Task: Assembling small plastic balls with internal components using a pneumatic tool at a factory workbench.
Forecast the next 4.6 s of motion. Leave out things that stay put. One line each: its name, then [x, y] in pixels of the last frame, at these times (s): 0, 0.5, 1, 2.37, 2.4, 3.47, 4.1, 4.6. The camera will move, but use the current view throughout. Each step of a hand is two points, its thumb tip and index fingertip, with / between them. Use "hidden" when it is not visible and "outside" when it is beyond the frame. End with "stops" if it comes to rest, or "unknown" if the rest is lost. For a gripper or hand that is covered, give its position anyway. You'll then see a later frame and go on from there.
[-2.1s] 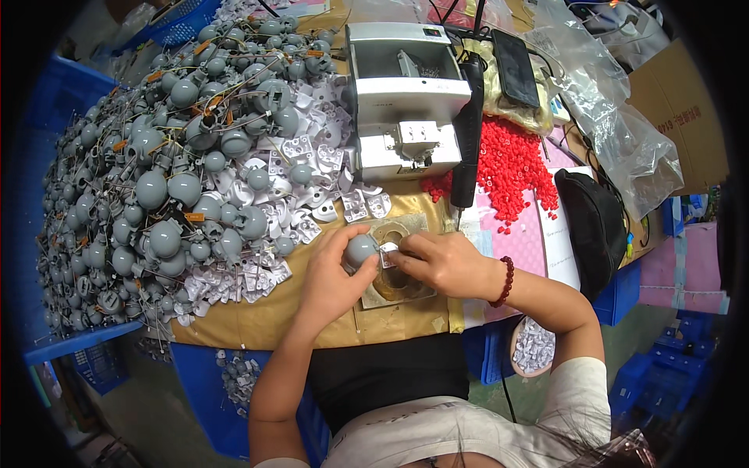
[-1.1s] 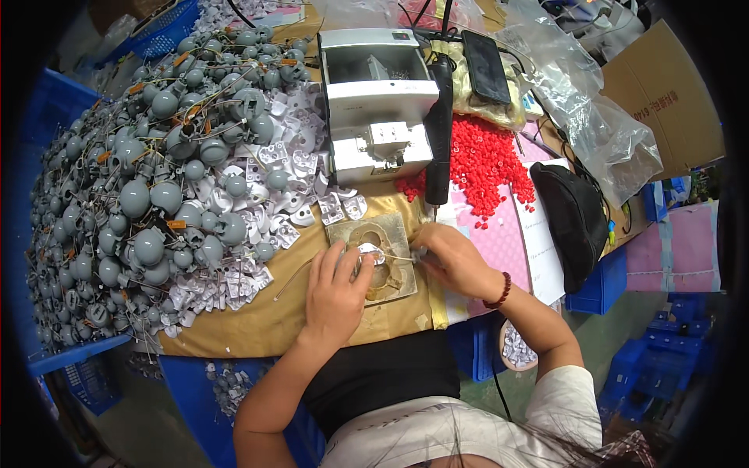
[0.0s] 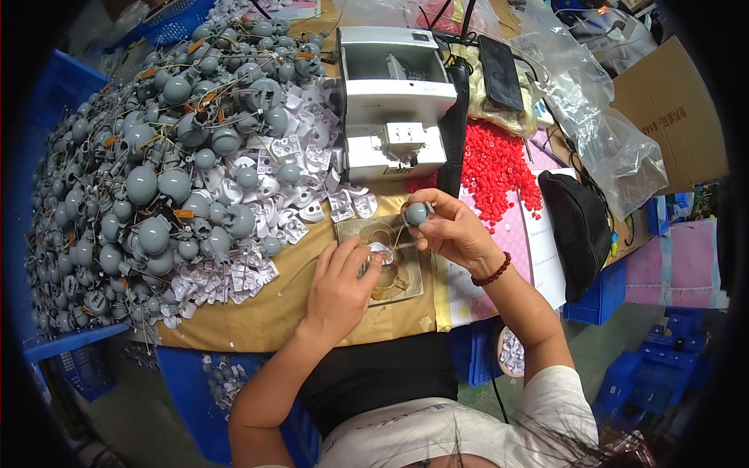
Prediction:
black powered screwdriver: [454, 131] [454, 131] [454, 131] [432, 54] [430, 57] [470, 213] [507, 137] [451, 128]
gray wired ball assembly: [398, 232] [378, 246] [374, 246] [378, 243] [378, 243] [377, 255] [376, 245] [376, 253]
left hand: [365, 279]/[374, 260] [361, 280]/[374, 264] [369, 275]/[373, 260] [375, 263]/[375, 239] [374, 263]/[374, 239] [378, 263]/[375, 245] [375, 261]/[369, 232] [375, 267]/[370, 246]
right hand: [420, 224]/[411, 201] [382, 252]/[387, 240] [376, 252]/[389, 227] [384, 82]/[403, 43] [382, 91]/[400, 56] [377, 255]/[392, 195] [440, 160]/[460, 130] [398, 229]/[395, 214]

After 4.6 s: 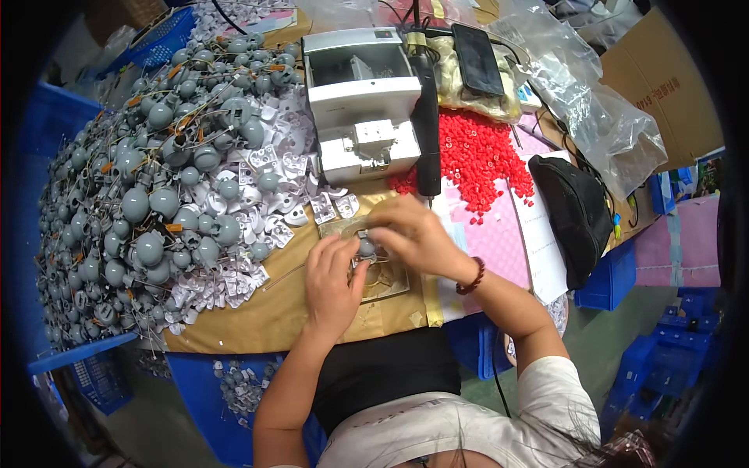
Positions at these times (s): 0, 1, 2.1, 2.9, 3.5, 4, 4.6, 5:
gray wired ball assembly: [362, 250] [294, 364] hidden hidden hidden hidden hidden hidden
gray wired ball assembly: hidden hidden hidden hidden [208, 45] [358, 290] [389, 320] [345, 315]
white plastic insert plate: hidden hidden [305, 270] [362, 250] stops
small red plastic piece: hidden hidden [408, 240] [383, 247] [362, 253] stops
left hand: [362, 265]/[354, 244] [288, 379]/[283, 361] [314, 286]/[312, 276] [268, 205]/[261, 177] [174, 48]/[172, 45] [377, 221]/[367, 128] [397, 335]/[369, 270] [359, 315]/[347, 291]
right hand: [381, 226]/[376, 211] [455, 211]/[449, 205] [410, 246]/[411, 241] [374, 266]/[366, 256] [393, 244]/[390, 220] [406, 222]/[412, 168] [379, 304]/[360, 284] [386, 271]/[371, 262]

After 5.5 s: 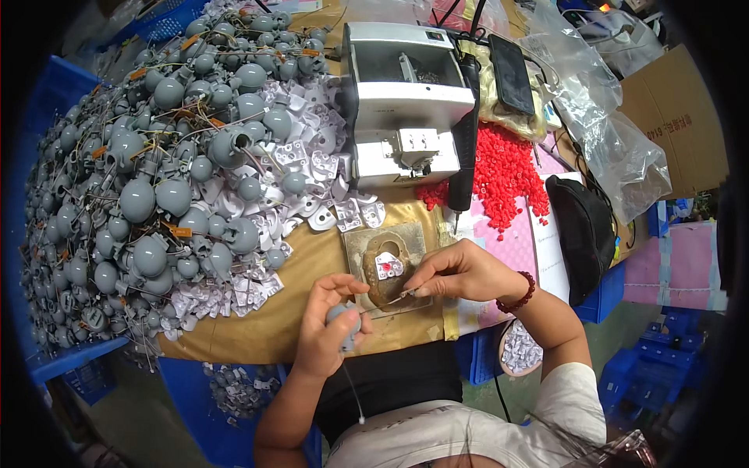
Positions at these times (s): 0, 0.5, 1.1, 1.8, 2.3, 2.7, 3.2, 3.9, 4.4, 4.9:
black powered screwdriver: [467, 135] [467, 135] [467, 135] [467, 135] [467, 135] [467, 135] [476, 132] [457, 60] [487, 171] [478, 215]
gray wired ball assembly: [342, 323] [375, 323] [340, 283] [416, 248] [387, 257] [387, 252] [386, 254] [387, 255] [386, 267] hidden
left hand: [357, 319]/[351, 283] [386, 319]/[383, 305] [376, 298]/[387, 267] [375, 292]/[383, 268] [375, 292]/[382, 270] [383, 277]/[383, 252] [381, 274]/[382, 252] [381, 275]/[382, 253] [381, 274]/[379, 257] [382, 275]/[378, 262]
right hand: [415, 296]/[406, 288] [407, 288]/[396, 273] [448, 276]/[432, 251] [434, 245]/[421, 226] [389, 268]/[396, 248] [387, 268]/[394, 222] [463, 146]/[487, 118] [403, 83]/[424, 60] [390, 250]/[408, 173] [385, 265]/[403, 193]

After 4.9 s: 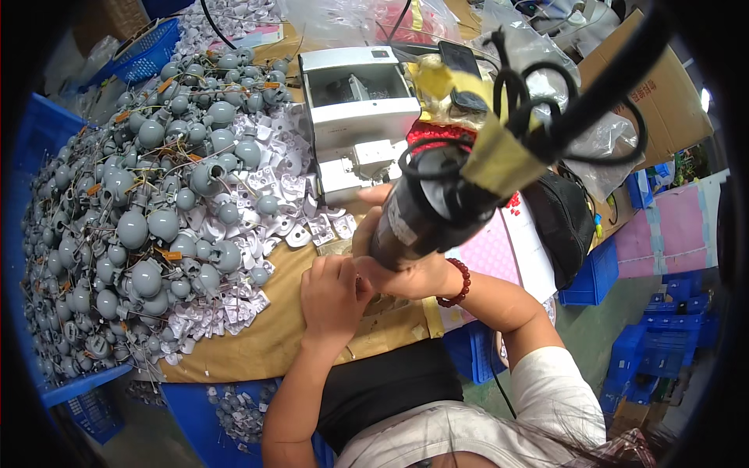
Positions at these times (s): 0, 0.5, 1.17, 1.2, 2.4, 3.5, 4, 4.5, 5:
black powered screwdriver: [431, 208] [422, 252] [399, 249] [395, 250] [425, 151] stops
white plastic insert plate: hidden hidden hidden hidden hidden [298, 235] [316, 228] [366, 272] [361, 271]
small red plastic piece: hidden hidden hidden hidden hidden hidden [471, 229] [419, 250] [389, 265]
left hand: [360, 281]/[354, 268] [364, 279]/[352, 264] [352, 276]/[348, 263] [352, 276]/[347, 262] [359, 282]/[354, 262] [282, 358]/[279, 338] [314, 238]/[313, 218] [361, 288]/[367, 258] [248, 213]/[224, 177]
right hand: [353, 265]/[358, 198] [357, 288]/[353, 243] [349, 296]/[339, 256] [350, 295]/[338, 251] [352, 216]/[348, 224] [424, 268]/[416, 266] [469, 243]/[471, 236] [429, 259]/[419, 252] [369, 283]/[366, 275]

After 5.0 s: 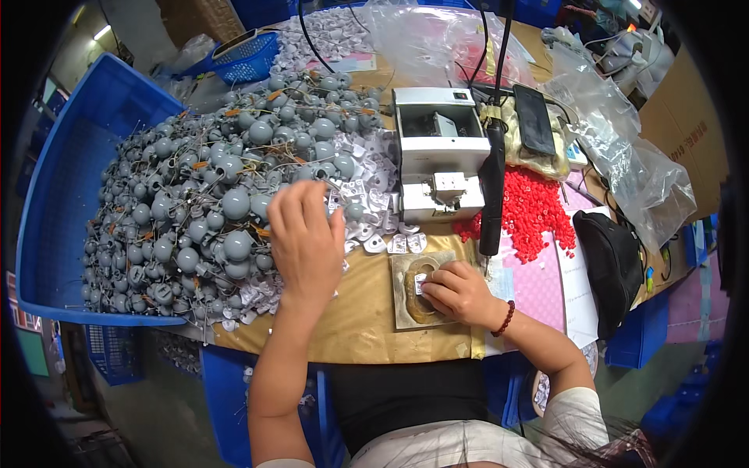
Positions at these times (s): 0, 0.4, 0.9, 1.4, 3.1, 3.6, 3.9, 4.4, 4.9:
gray wired ball assembly: hidden [267, 119] [303, 143] [384, 320] [403, 295] [442, 288] [451, 278] [426, 277] [426, 274]
gray wired ball assembly: hidden hidden [360, 255] [359, 279] stops
small red plastic piece: [448, 280] [423, 286] [423, 286] [423, 286] hidden hidden hidden hidden hidden
left hand: [337, 214]/[324, 180] [284, 135]/[264, 98] [330, 180]/[323, 113] [348, 322]/[400, 289] [405, 317]/[417, 290] [414, 308]/[420, 286] [413, 308]/[419, 286] [414, 308]/[417, 293] [421, 294]/[422, 271]
right hand: [427, 297]/[426, 289] [440, 283]/[438, 269] [448, 273]/[446, 252] [446, 285]/[431, 266] [444, 310]/[428, 294] [474, 293]/[469, 275] [468, 282]/[464, 259] [427, 287]/[435, 272] [463, 242]/[479, 211]

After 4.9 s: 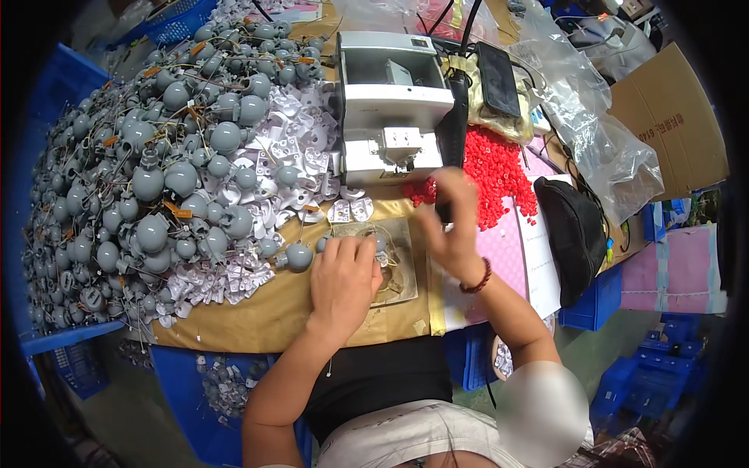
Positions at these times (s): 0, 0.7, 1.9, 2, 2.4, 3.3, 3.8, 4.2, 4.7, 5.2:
black powered screwdriver: [453, 140] [540, 93] [459, 178] [455, 181] [463, 232] [480, 149] [455, 150] stops
gray wired ball assembly: [377, 246] [379, 252] [380, 257] [380, 258] [378, 254] [374, 246] [377, 254] [375, 253] [352, 302] hidden
left hand: [372, 268]/[372, 243] [372, 266]/[372, 242] [373, 266]/[369, 252] [372, 267]/[368, 254] [373, 265]/[369, 248] [374, 264]/[368, 238] [372, 269]/[370, 245] [371, 270]/[371, 247] [340, 317]/[342, 301] [274, 337]/[277, 329]
right hand: [420, 208]/[440, 173] [451, 108]/[488, 62] [377, 231]/[390, 155] [376, 234]/[390, 159] [373, 264]/[382, 212] [457, 164]/[472, 143] [382, 240]/[381, 233] [373, 203]/[366, 209] [408, 202]/[390, 203] [499, 202]/[495, 197]

